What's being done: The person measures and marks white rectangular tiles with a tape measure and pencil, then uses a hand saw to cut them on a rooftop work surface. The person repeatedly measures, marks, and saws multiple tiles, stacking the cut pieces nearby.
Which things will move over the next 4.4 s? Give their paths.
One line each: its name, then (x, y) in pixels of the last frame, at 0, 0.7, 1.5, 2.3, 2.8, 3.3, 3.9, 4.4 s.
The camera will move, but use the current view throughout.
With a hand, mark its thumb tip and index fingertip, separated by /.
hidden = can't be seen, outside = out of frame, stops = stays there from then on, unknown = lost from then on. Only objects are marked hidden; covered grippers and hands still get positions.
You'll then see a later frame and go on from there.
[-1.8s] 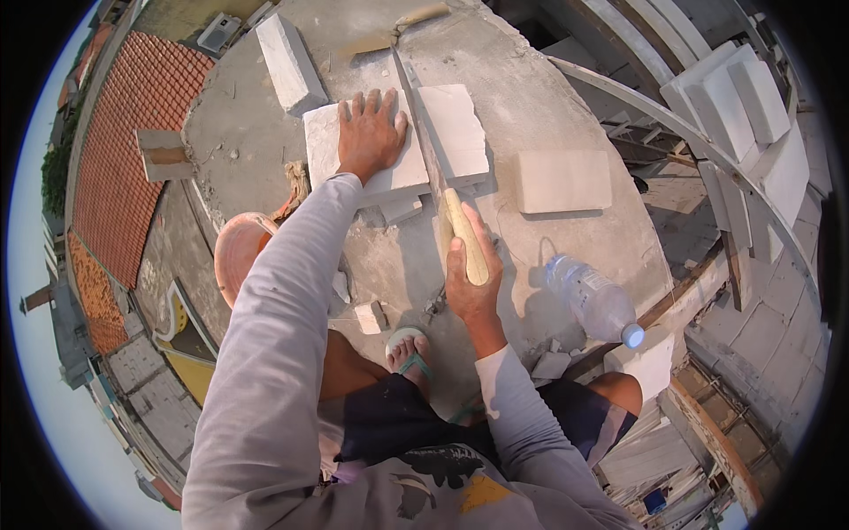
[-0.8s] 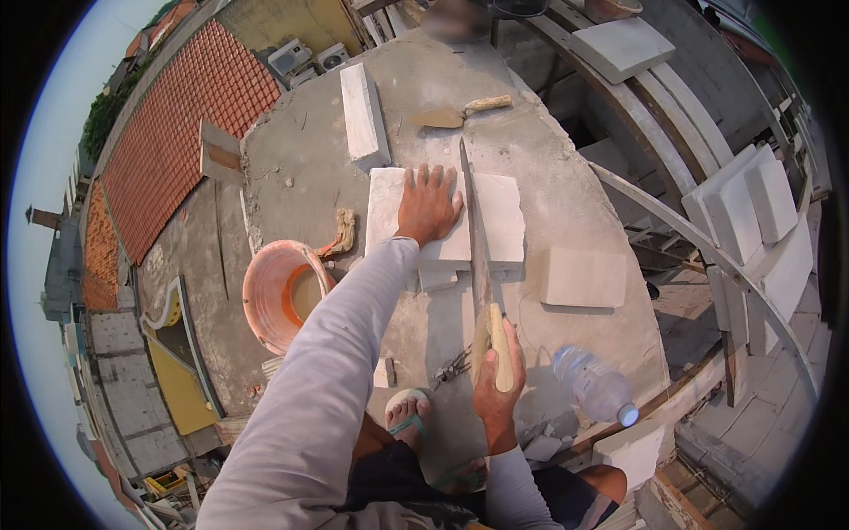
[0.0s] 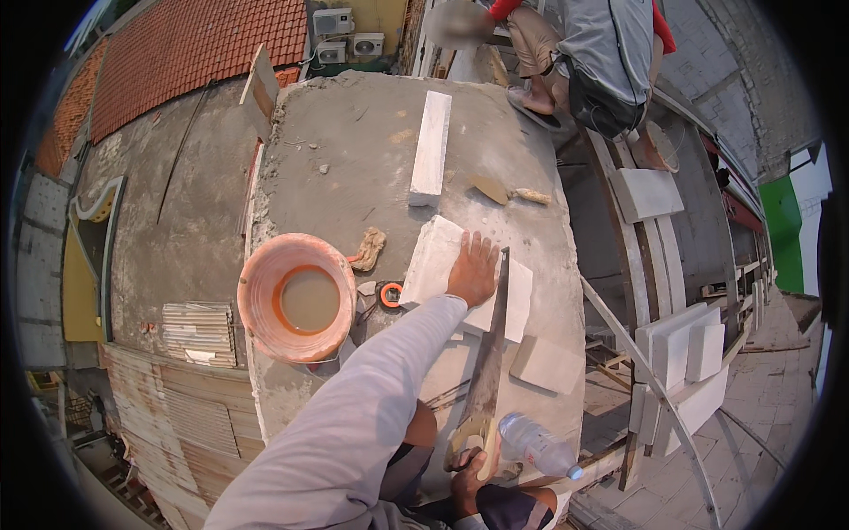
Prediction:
hand saw with cream handle: (486, 384) (480, 391) (476, 375) (463, 388) (469, 400) (460, 405) (467, 373) (481, 342)
right hand: (482, 451)/(496, 430) (479, 453)/(479, 438) (463, 446)/(463, 435) (453, 441)/(463, 425) (450, 460)/(469, 440) (443, 472)/(456, 453) (446, 431)/(465, 415) (455, 398)/(471, 380)

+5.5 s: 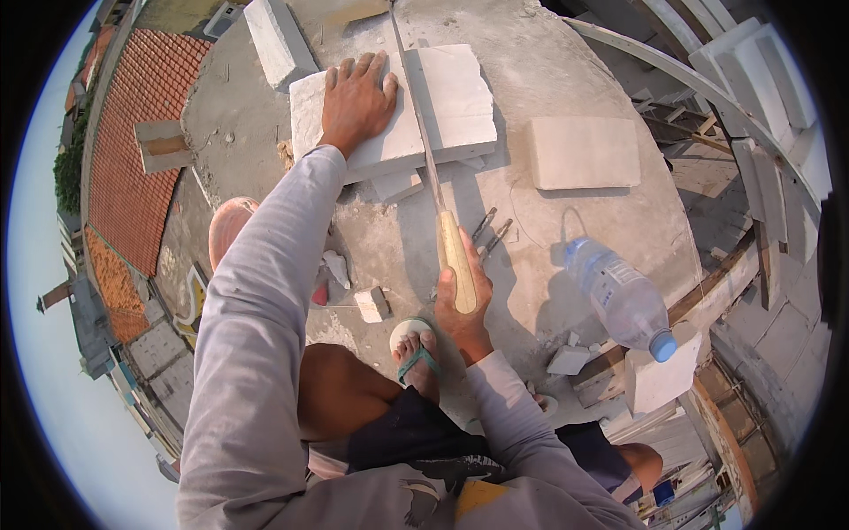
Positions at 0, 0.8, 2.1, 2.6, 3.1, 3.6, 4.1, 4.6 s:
hand saw with cream handle: (436, 192) (435, 166) (439, 174) (443, 251) (447, 273) (436, 198) (439, 207) (465, 266)
right hand: (445, 286)/(464, 247) (450, 257)/(465, 223) (449, 275)/(473, 237) (451, 354)/(469, 319) (454, 363)/(469, 333) (440, 285)/(454, 257) (445, 302)/(471, 251) (478, 381)/(500, 328)

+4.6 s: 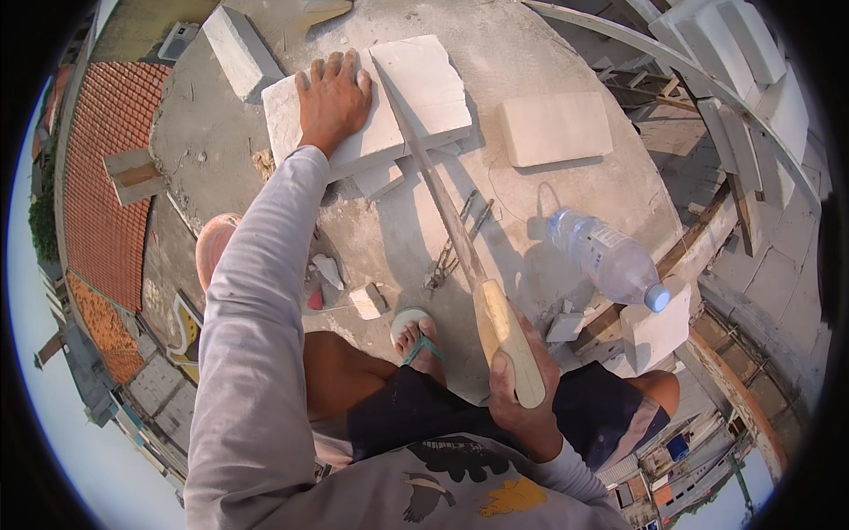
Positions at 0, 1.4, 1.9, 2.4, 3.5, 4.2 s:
hand saw with cream handle: (464, 245) (422, 161) (460, 236) (451, 219) (460, 256) (427, 184)
right hand: (493, 352)/(505, 299) (460, 242)/(462, 209) (498, 334)/(507, 291) (482, 294)/(488, 253) (488, 346)/(496, 308) (451, 267)/(456, 232)

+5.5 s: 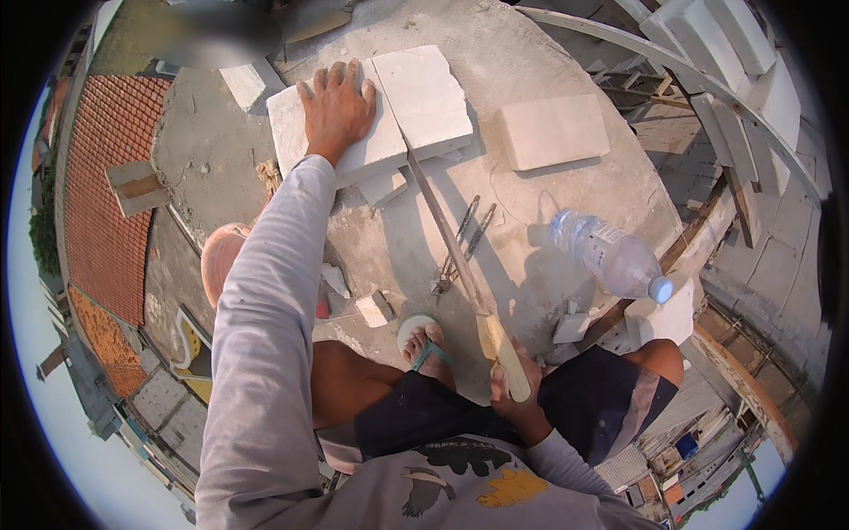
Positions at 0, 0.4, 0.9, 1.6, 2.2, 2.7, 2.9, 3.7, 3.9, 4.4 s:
hand saw with cream handle: (462, 265) (459, 259) (466, 244) (459, 242) (410, 176) (422, 248) (405, 192) (403, 174) (456, 269) (399, 230)
large white tile block: (336, 123) (336, 123) (336, 123) (336, 123) (336, 123) (336, 123) (336, 123) (336, 123) (315, 149) (320, 141)
left hand: (366, 84)/(351, 59) (363, 83)/(347, 59) (360, 82)/(345, 57) (356, 87)/(337, 62) (355, 83)/(334, 57) (352, 92)/(329, 67) (358, 85)/(336, 61) (359, 84)/(337, 60) (338, 100)/(315, 74) (341, 95)/(321, 70)
right hand: (491, 363)/(495, 323) (482, 354)/(490, 316) (487, 328)/(494, 293) (467, 318)/(474, 282) (451, 267)/(459, 221) (470, 319)/(481, 279) (459, 268)/(465, 230) (450, 241)/(454, 213) (498, 350)/(508, 315) (460, 306)/(469, 266)

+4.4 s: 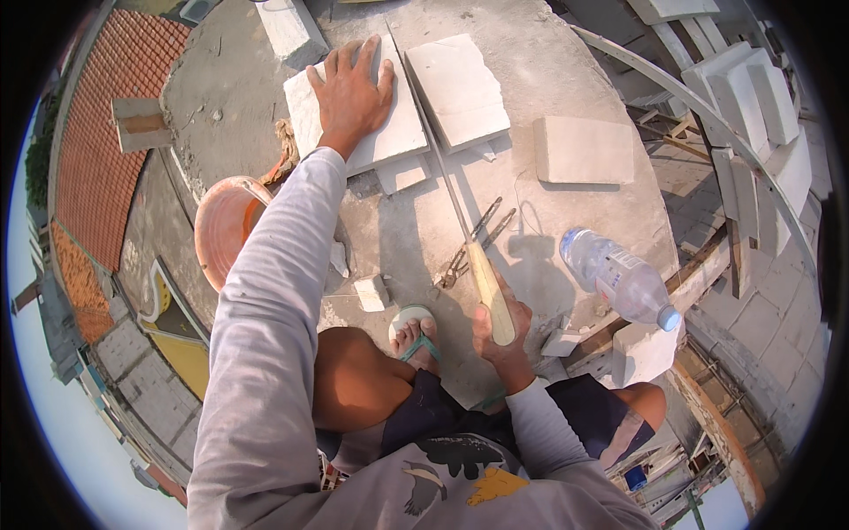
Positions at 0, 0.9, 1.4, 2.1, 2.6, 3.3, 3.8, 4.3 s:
hand saw with cream handle: (459, 215) (515, 247) (509, 260) stops
large white tile block: (358, 106) (345, 99) (442, 260) (645, 371) (653, 365) (654, 373) stops
narrow white block: (402, 174) (402, 174) (402, 174) (402, 174) (402, 174) (381, 118) (429, 228) (546, 316)
small flat white tile fragment: (560, 343) (560, 343) (560, 343) (560, 343) (560, 343) (560, 343) (538, 317) hidden
left hand: (388, 65)/(373, 35) (298, 76)/(316, 80) (390, 305)/(368, 191) (680, 350)/(665, 316) (623, 382)/(635, 349) (408, 140)/(363, 116) (413, 295)/(408, 226) (508, 345)/(542, 303)
right hand: (472, 304)/(489, 265) (459, 267)/(478, 239) (506, 339)/(506, 306) (658, 393)/(653, 372) (665, 385)/(673, 382) (558, 360)/(561, 330) (533, 337)/(550, 300) (587, 310)/(577, 295)

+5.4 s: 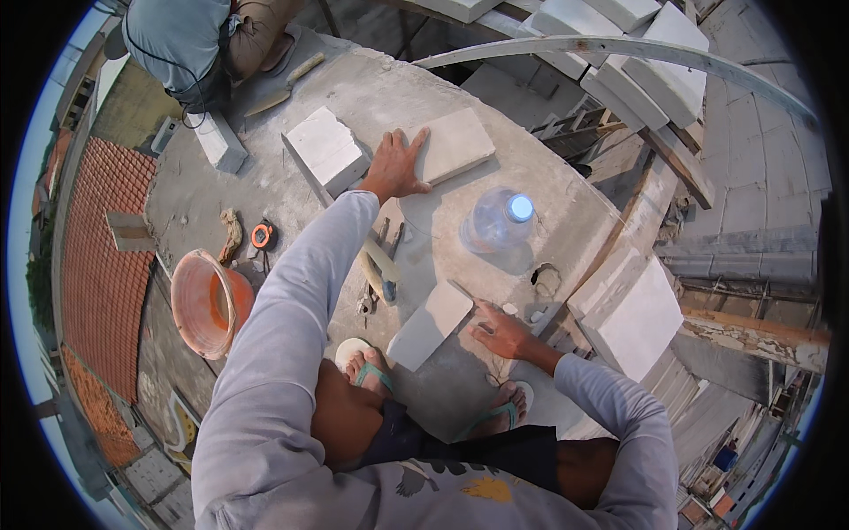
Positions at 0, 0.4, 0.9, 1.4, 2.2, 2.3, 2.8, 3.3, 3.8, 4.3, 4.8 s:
hand saw with cream handle: (371, 262) (371, 262) (371, 262) (343, 228) (411, 159) (406, 163) (398, 166) stops
grey-beige tile block: (451, 146) (437, 142) (309, 206) (301, 268) (329, 266) (330, 267) (320, 254) (322, 258) (320, 255) (325, 264) (332, 265)
left hand: (428, 189)/(426, 129) (422, 159)/(405, 131) (283, 251)/(282, 218) (321, 300)/(280, 289) (330, 297)/(303, 282) (332, 298)/(305, 282) (316, 289)/(285, 271) (314, 289)/(294, 274) (300, 275)/(297, 266) (285, 294)/(279, 279) (279, 243)/(266, 236)
right hand: (468, 329)/(478, 299) (473, 332)/(480, 307) (444, 346)/(444, 325) (395, 269)/(402, 256) (445, 192)/(454, 180) (440, 195)/(453, 175) (337, 253)/(368, 241) (342, 259)/(365, 238) (390, 302)/(386, 285) (358, 294)/(358, 283) (327, 239)/(331, 203)

